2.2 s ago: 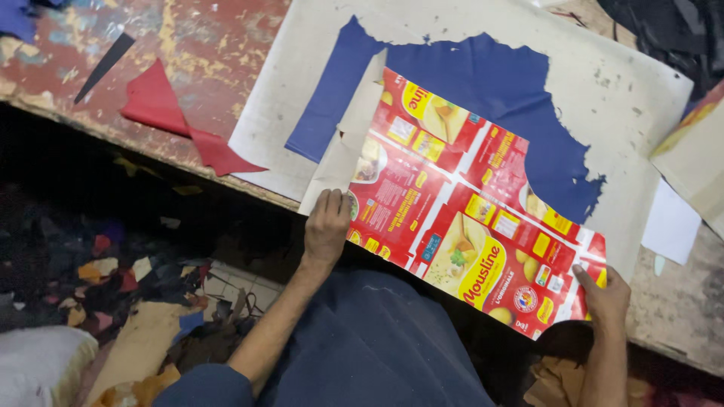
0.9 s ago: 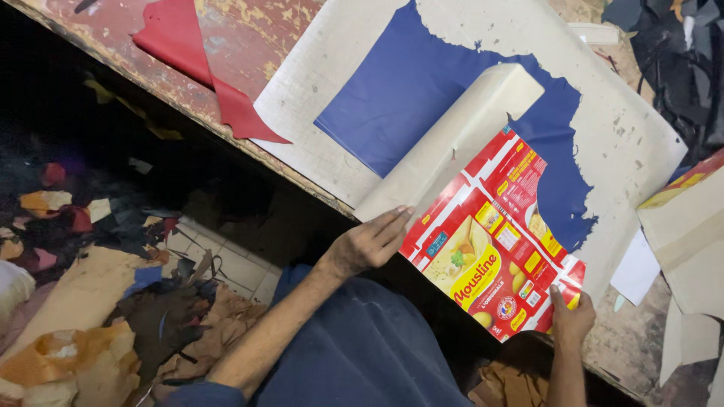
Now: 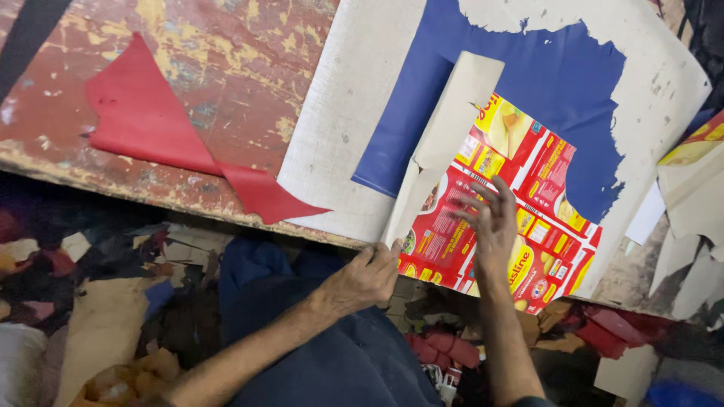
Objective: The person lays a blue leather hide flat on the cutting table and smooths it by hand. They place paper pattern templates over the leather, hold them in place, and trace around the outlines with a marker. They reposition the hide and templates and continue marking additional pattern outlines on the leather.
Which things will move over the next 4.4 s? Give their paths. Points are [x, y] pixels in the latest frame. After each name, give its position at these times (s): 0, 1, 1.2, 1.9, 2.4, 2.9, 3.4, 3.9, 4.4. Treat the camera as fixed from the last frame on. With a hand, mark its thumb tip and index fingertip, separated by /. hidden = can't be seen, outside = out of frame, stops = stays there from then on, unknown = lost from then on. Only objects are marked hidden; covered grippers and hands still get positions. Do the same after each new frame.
red and yellow Mousline cardboard pattern template: [496, 203] [465, 180] [451, 179] [442, 169] [434, 167] [437, 167] [443, 162] [436, 162] [432, 154]
left hand: [386, 269]/[387, 249] [390, 235]/[384, 221] [394, 225]/[392, 218] [400, 226]/[397, 213] [393, 226]/[389, 209] [380, 229]/[379, 209] [376, 232]/[378, 214] [370, 224]/[372, 209] [379, 209]/[378, 176]
right hand: [485, 203]/[495, 180] [439, 128]/[452, 115] [454, 120]/[459, 108] [466, 116]/[472, 98] [461, 110]/[466, 94] [445, 116]/[463, 87] [432, 113]/[450, 89] [435, 113]/[455, 86] [428, 113]/[449, 87]

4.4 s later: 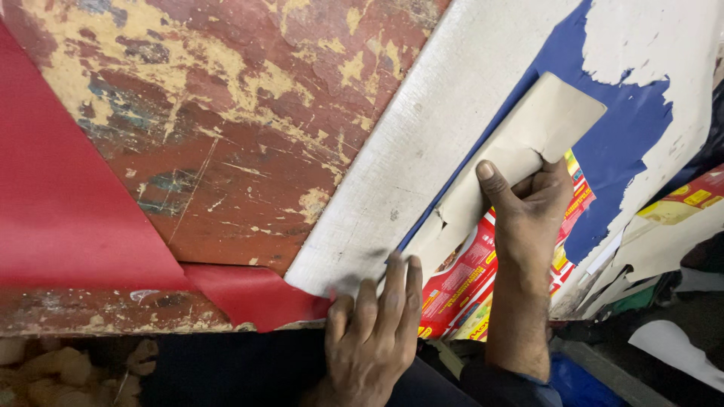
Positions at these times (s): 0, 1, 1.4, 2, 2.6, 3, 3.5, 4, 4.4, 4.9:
red and yellow Mousline cardboard pattern template: [486, 232] [465, 235] [490, 268] [537, 301] [533, 314] [545, 315] [536, 303] [523, 292] [485, 267] [501, 271]
left hand: [409, 292]/[418, 254] [332, 215]/[418, 138] [299, 220]/[395, 113] [333, 204]/[383, 161] [320, 201]/[358, 143] [351, 225]/[422, 161] [308, 250]/[418, 137] [301, 241]/[415, 128] [308, 241]/[423, 134] [332, 253]/[434, 146]
right hand: [482, 164]/[515, 136] [475, 305]/[512, 318] [459, 312]/[458, 310] [424, 348]/[436, 332] [429, 377]/[440, 361] [426, 363]/[438, 350] [440, 339]/[465, 328] [439, 342]/[466, 325] [441, 329]/[442, 322] [507, 259]/[554, 256]

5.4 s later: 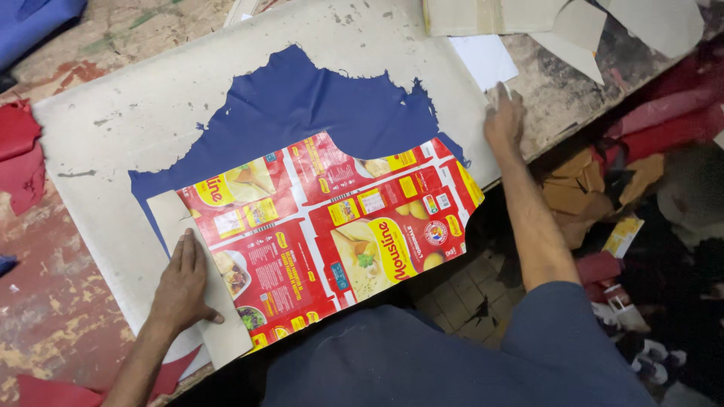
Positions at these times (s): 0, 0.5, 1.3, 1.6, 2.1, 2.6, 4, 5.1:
small pale tailor's chalk: [504, 91] [500, 89] [185, 181] [173, 184] [302, 146] [342, 119] [343, 119] [207, 191]
left hand: [220, 326]/[196, 241] [214, 321]/[210, 229] [224, 312]/[215, 226] [239, 262]/[195, 215] [278, 245]/[196, 216] [277, 249]/[197, 219] [264, 221]/[192, 215] [256, 218]/[187, 213]
right hand: [481, 109]/[495, 79] [498, 93]/[500, 74] [197, 175]/[182, 170] [177, 180]/[171, 172] [304, 143]/[301, 134] [258, 141]/[257, 84] [363, 116]/[356, 105] [192, 257]/[172, 242]

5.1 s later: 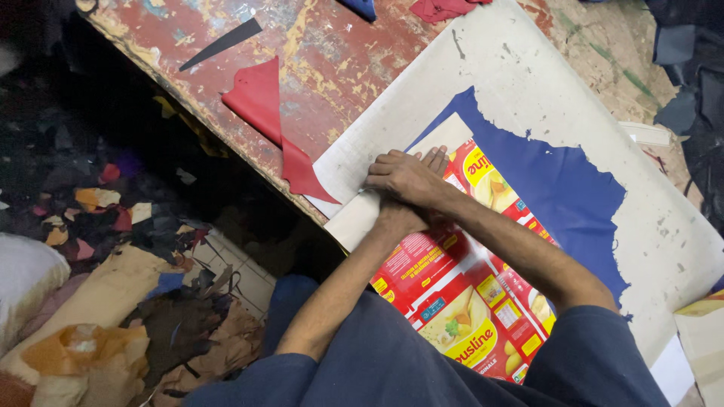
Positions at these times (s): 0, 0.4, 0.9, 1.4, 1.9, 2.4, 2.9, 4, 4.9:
small pale tailor's chalk: [474, 167] [434, 126] [483, 121] [467, 115] [506, 159] [569, 270] [564, 267] [554, 307] [563, 325]
left hand: [451, 212]/[445, 153] [454, 221]/[441, 158] [453, 221]/[444, 150] [439, 220]/[446, 141] [439, 216]/[447, 136] [444, 217]/[447, 134] stops
right hand: [396, 164]/[406, 143] [453, 132]/[436, 124] [478, 122]/[485, 111] [457, 113]/[460, 103] [494, 159]/[500, 152] [549, 260]/[559, 260] [543, 252]/[552, 253] [535, 300]/[542, 296] [546, 315]/[553, 314]

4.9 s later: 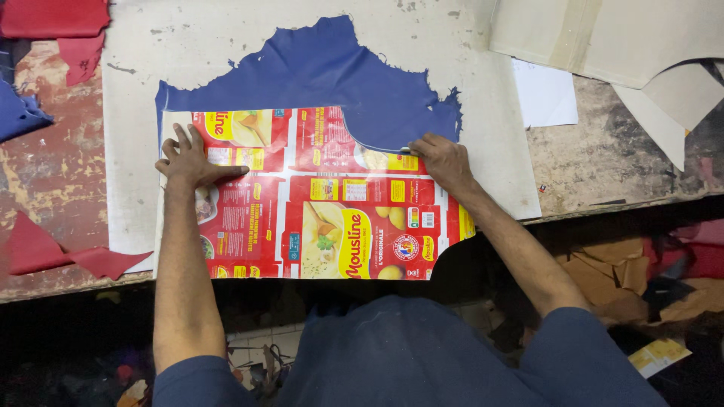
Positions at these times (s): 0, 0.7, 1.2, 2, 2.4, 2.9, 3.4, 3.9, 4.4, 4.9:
small pale tailor's chalk: [405, 149] [393, 149] [364, 144] [342, 111] [346, 119] [385, 148] [473, 151] [498, 156] [396, 149] [370, 146]
right hand: [409, 153]/[413, 147] [397, 150]/[401, 146] [368, 147]/[371, 143] [339, 111]/[346, 108] [344, 121]/[350, 117] [389, 149]/[393, 146] [476, 154]/[480, 150] [494, 159]/[500, 153] [400, 147]/[402, 142] [374, 143]/[375, 138]

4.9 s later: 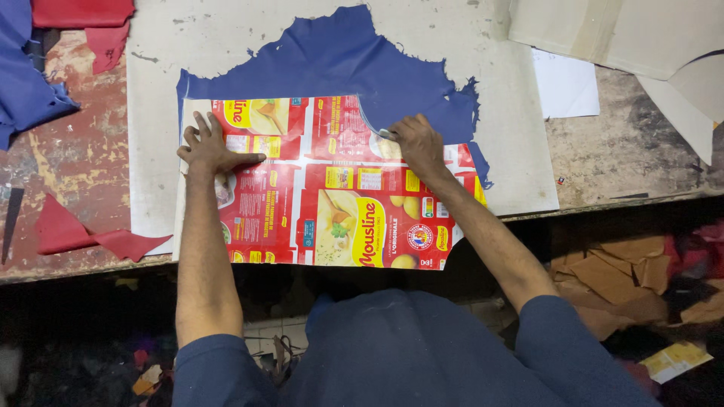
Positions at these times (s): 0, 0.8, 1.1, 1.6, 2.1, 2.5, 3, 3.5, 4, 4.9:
red and yellow Mousline cardboard pattern template: [317, 183] [317, 183] [317, 183] [317, 183] [317, 183] [317, 183] [314, 182] [315, 192] [301, 124] outside
small pale tailor's chalk: [386, 135] [516, 134] [516, 134] [516, 134] [516, 134] [516, 134] [516, 134] [516, 134] [516, 134] hidden
left hand: [276, 162]/[210, 103] [275, 162]/[210, 103] [274, 163]/[209, 103] [275, 161]/[210, 103] [209, 145]/[227, 101] [209, 161]/[218, 106] [212, 165]/[195, 122] [148, 229]/[155, 205] [182, 73]/[152, 39] [351, 237]/[353, 219]
right hand: [390, 132]/[391, 128] [376, 165]/[414, 120] [368, 168]/[403, 127] [291, 185]/[313, 135] [235, 179]/[250, 134] [194, 187]/[212, 144] [236, 210]/[256, 171] [452, 242]/[454, 236] [366, 112]/[385, 87] [509, 116]/[510, 98]

